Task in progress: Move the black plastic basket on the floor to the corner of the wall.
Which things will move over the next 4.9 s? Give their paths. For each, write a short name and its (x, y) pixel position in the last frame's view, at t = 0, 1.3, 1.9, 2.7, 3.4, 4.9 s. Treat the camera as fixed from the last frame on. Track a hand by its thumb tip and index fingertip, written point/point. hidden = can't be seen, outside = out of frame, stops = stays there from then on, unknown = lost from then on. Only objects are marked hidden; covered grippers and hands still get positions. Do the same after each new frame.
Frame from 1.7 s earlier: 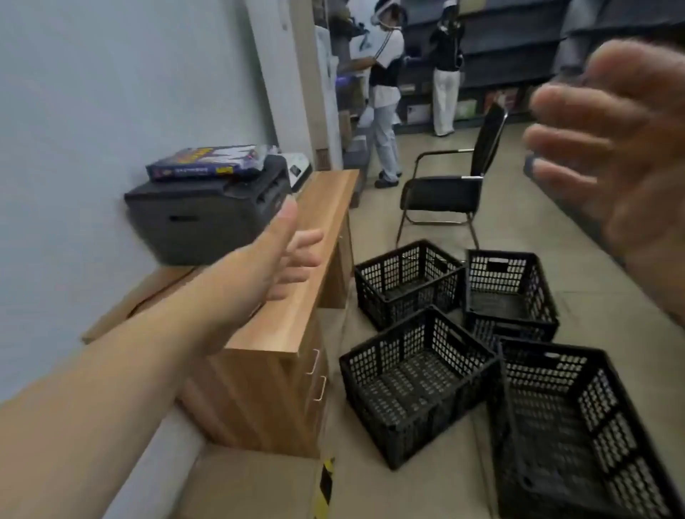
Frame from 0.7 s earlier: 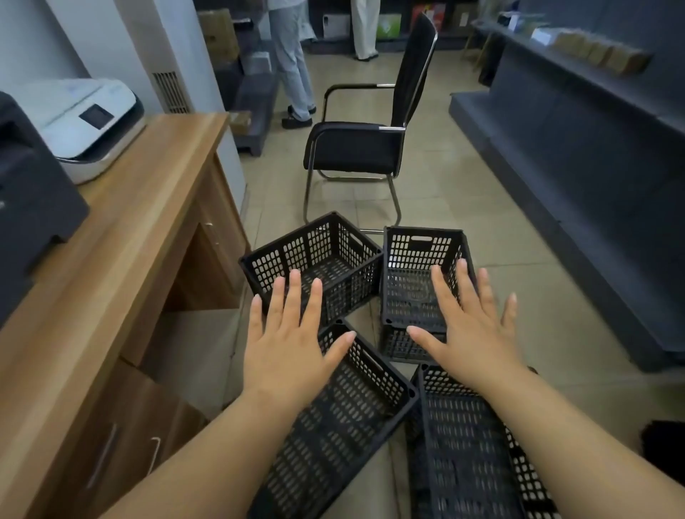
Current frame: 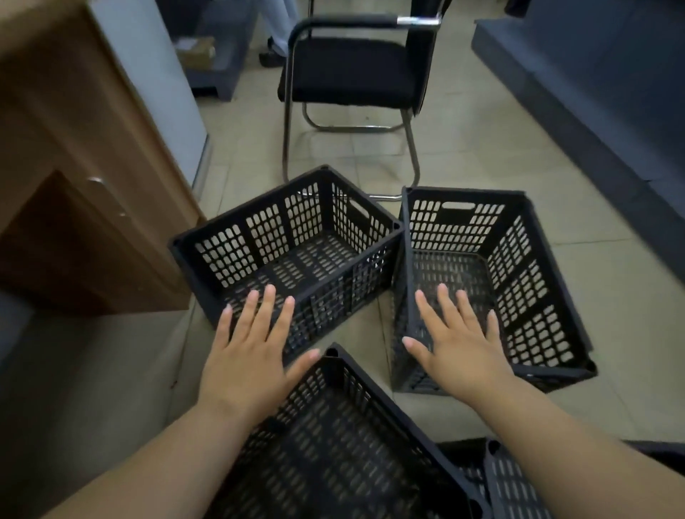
left hand: (316, 347)/(289, 284) (294, 354)/(278, 322) (258, 479)/(240, 417) outside outside outside
right hand: (406, 329)/(420, 284) (431, 372)/(433, 337) (396, 445)/(411, 397) (352, 486)/(381, 432) outside outside

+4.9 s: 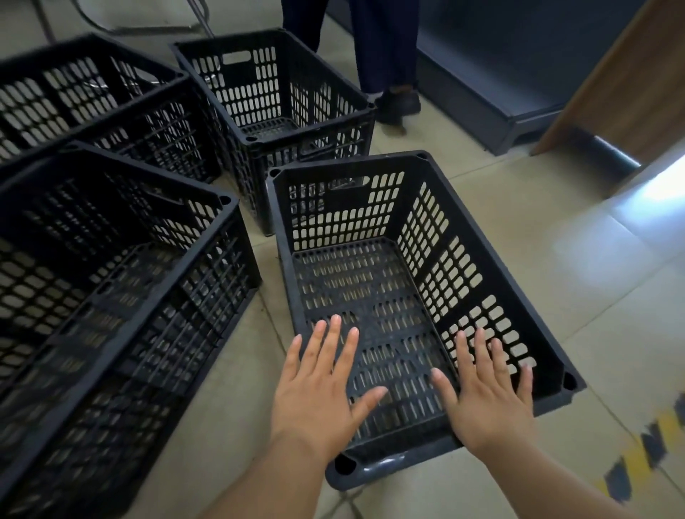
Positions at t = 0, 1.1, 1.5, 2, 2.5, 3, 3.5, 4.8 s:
black plastic basket: (102, 321) (102, 321) (102, 321) (87, 326) outside hidden hidden hidden
left hand: (386, 392)/(355, 322) outside outside outside unknown
right hand: (435, 365)/(461, 327) (69, 185)/(46, 114) (173, 202)/(159, 176) (177, 205)/(138, 168) (117, 189)/(15, 139) unknown

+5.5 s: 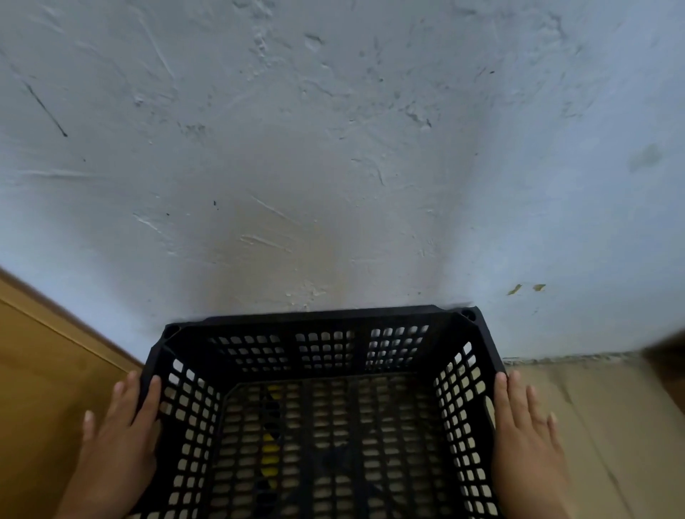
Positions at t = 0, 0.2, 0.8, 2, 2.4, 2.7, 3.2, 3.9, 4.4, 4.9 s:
black plastic basket: (326, 428) (324, 428) (381, 477) stops
left hand: (168, 439)/(145, 369) (180, 454)/(150, 367) outside/(631, 355) unknown

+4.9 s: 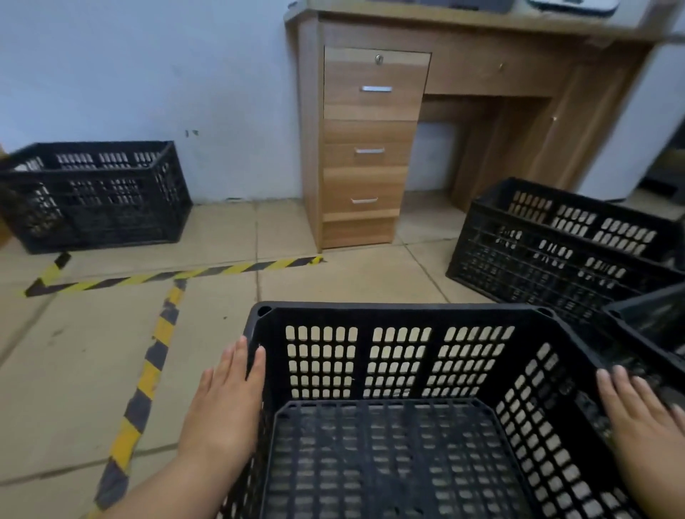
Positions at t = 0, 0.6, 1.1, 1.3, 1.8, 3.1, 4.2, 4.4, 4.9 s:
black plastic basket: (412, 428) (150, 206) (108, 71) (124, 61) (167, 67) (232, 130) (237, 163) (239, 175) (248, 190)
left hand: (224, 403)/(254, 327) outside outside outside outside (147, 74)/(153, 49) (169, 117)/(163, 102) (178, 133)/(172, 138) (198, 148)/(192, 150)
right hand: (616, 429)/(606, 385) (368, 32)/(353, 24) outside outside outside (297, 97)/(295, 87) (297, 133)/(291, 116) (287, 137)/(287, 119) (284, 152)/(297, 146)

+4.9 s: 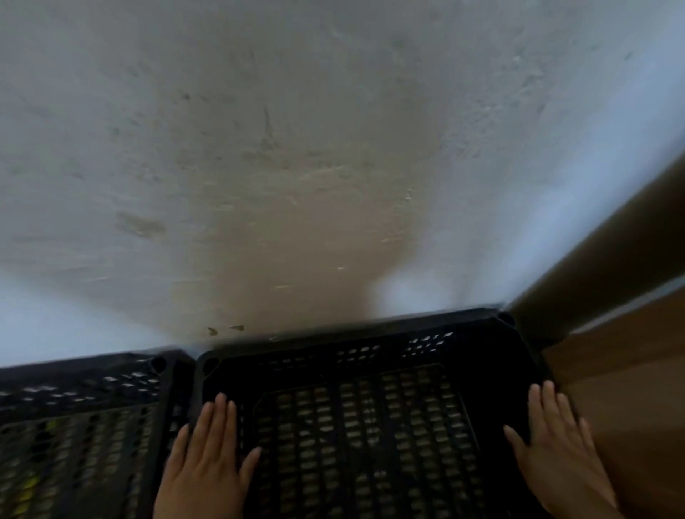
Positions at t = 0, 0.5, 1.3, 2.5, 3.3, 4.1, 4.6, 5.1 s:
black plastic basket: (369, 428) (452, 481) stops
left hand: (258, 439)/(235, 399) (236, 436)/(213, 391) outside/(379, 467) unknown
right hand: (506, 413)/(539, 378) (480, 410)/(516, 380) unknown

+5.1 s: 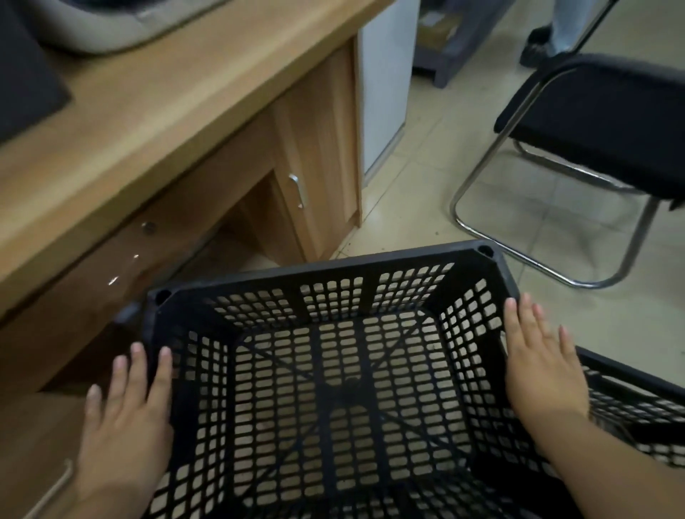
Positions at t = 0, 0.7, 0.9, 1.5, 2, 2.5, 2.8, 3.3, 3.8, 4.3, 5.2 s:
black plastic basket: (342, 391) outside outside hidden hidden hidden hidden outside outside outside outside
right hand: (531, 357)/(526, 292) outside unknown

